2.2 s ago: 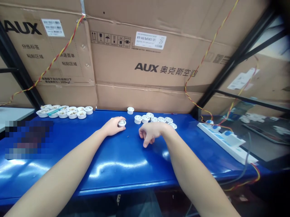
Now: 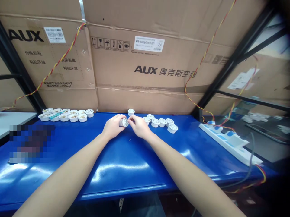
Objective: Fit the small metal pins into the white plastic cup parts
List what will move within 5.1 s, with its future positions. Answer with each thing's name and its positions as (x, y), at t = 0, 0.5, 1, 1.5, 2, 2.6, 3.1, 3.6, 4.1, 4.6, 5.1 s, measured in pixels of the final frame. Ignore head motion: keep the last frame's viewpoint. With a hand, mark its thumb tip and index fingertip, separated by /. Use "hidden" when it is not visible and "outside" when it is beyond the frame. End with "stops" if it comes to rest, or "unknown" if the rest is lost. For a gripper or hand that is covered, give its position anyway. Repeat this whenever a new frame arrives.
white plastic cup part: (124, 122) (124, 122) (128, 123) (135, 121) hidden hidden (144, 118) stops
white plastic cup part: (131, 112) (131, 112) (131, 112) (131, 112) (131, 112) (130, 113) (121, 123) (120, 121) (121, 122) (121, 122) (123, 125)
small metal pin: (130, 139) (130, 139) (130, 139) (130, 139) (130, 139) (130, 139) (130, 139) (128, 139) (127, 138) (127, 135) (127, 128)
right hand: (129, 120)/(128, 123) (127, 120)/(128, 124) (125, 126)/(124, 116) (133, 123)/(131, 119) (141, 122)/(136, 119) (129, 118)/(130, 112) (134, 142)/(130, 138) (129, 140)/(127, 138) (128, 138)/(128, 139) (128, 135)/(127, 136) (128, 128)/(128, 131)

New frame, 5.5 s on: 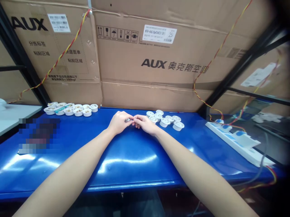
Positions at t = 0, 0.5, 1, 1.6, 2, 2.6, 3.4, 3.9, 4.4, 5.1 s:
white plastic cup part: (154, 120) (154, 120) (154, 120) (154, 120) (154, 120) (154, 120) (136, 121) (138, 121) (136, 124) (138, 119)
left hand: (134, 121)/(134, 121) (133, 118)/(133, 119) (131, 126)/(133, 118) (133, 126)/(136, 120) (132, 127)/(135, 119) (129, 124)/(129, 116) (129, 127)/(130, 118) (125, 123)/(130, 116) (125, 124)/(133, 122) (126, 121)/(125, 115)
right hand: (133, 120)/(133, 123) (133, 118)/(133, 119) (134, 120)/(133, 121) (133, 122)/(133, 123) (134, 122)/(132, 122) (154, 113)/(152, 114) (134, 127)/(134, 119) (140, 124)/(134, 119) (140, 123)/(131, 123) (136, 122)/(137, 119)

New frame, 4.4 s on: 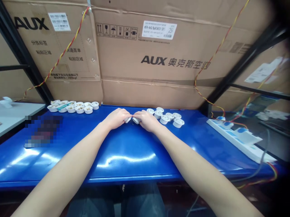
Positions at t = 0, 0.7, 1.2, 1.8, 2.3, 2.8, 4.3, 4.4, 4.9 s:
white plastic cup part: (150, 112) (150, 112) (150, 112) (150, 112) (150, 112) (150, 112) (127, 116) (127, 115) (124, 114)
white plastic cup part: (128, 120) (125, 115) (123, 114) (125, 113) (127, 105) stops
white plastic cup part: (135, 120) (138, 116) (139, 116) (134, 115) (133, 107) stops
white plastic cup part: (158, 114) (158, 114) (158, 114) (158, 114) (158, 114) (158, 114) (138, 114) (138, 115) (138, 118)
left hand: (126, 120)/(134, 119) (126, 118)/(125, 112) (124, 118)/(126, 112) (124, 115)/(124, 110) (128, 116)/(129, 113) (135, 123)/(138, 118) (130, 120)/(129, 114) (130, 119)/(129, 112) (130, 118)/(134, 117)
right hand: (140, 120)/(131, 119) (136, 119)/(138, 116) (138, 118)/(135, 113) (138, 116)/(139, 114) (132, 117)/(132, 110) (136, 110)/(133, 109) (136, 118)/(136, 111) (135, 118)/(138, 109) (140, 118)/(133, 117)

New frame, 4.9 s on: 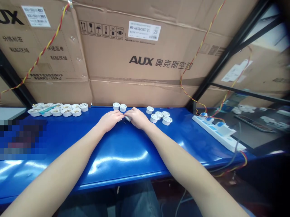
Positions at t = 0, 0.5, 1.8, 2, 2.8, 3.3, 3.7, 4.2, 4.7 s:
white plastic cup part: (115, 115) (112, 113) (110, 105) stops
white plastic cup part: (128, 118) (132, 113) (132, 106) stops
white plastic cup part: (150, 110) (150, 110) (150, 110) (147, 110) (137, 112) (123, 113) (116, 115) (119, 116) (113, 113)
white plastic cup part: (155, 118) (155, 118) (155, 118) hidden hidden hidden (131, 115) (129, 115) (132, 112)
left hand: (120, 119)/(124, 118) (114, 117)/(112, 111) (116, 117)/(116, 115) (116, 117)/(117, 117) (116, 119)/(117, 117) (115, 118)/(119, 111) (117, 119)/(118, 112) (117, 116)/(121, 114) (114, 117)/(112, 111)
right hand: (131, 118)/(124, 118) (131, 117)/(133, 109) (130, 113)/(128, 110) (140, 110)/(144, 104) (133, 115)/(135, 109) (128, 118)/(125, 111) (129, 119)/(128, 112) (132, 117)/(124, 113) (130, 116)/(133, 110)

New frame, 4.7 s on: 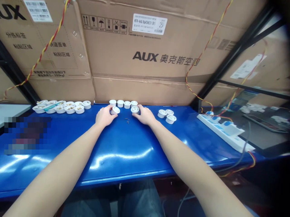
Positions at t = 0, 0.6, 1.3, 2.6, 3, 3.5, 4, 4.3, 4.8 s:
white plastic cup part: (162, 113) (162, 113) (162, 113) (140, 117) (138, 117) (136, 117) (134, 116) (137, 116) (134, 116)
white plastic cup part: (169, 112) (169, 112) (169, 112) hidden hidden (130, 114) (128, 113) (128, 114) (123, 114)
left hand: (117, 115)/(114, 109) (112, 112)/(110, 110) (115, 114)/(114, 111) (131, 127)/(134, 125) (125, 117)/(129, 118) (124, 118)/(129, 113) (125, 117)/(128, 109) (126, 118)/(127, 114) (125, 118)/(125, 111)
right hand: (133, 114)/(136, 108) (133, 115)/(133, 114) (134, 113)/(135, 114) (135, 120)/(138, 113) (136, 122)/(135, 113) (136, 121)/(128, 112) (132, 121)/(128, 109) (136, 122)/(131, 111) (134, 121)/(133, 115)

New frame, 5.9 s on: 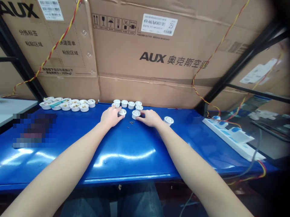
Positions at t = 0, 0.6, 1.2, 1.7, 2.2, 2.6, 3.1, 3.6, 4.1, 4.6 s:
white plastic cup part: (136, 114) (131, 108) stops
white plastic cup part: (169, 121) (169, 121) (168, 121) (142, 116) (139, 116) (150, 112) (147, 109) stops
left hand: (124, 115)/(122, 109) (125, 117)/(124, 113) (127, 118)/(127, 115) (127, 119)/(126, 116) (127, 120)/(126, 117) (125, 119)/(127, 116) (125, 119)/(127, 119) stops
right hand: (136, 118)/(139, 116) (133, 115)/(130, 111) (160, 120)/(162, 113) (140, 120)/(137, 110) (142, 117)/(134, 114) (147, 114)/(150, 109) (147, 112)/(148, 113) (137, 121)/(137, 121) stops

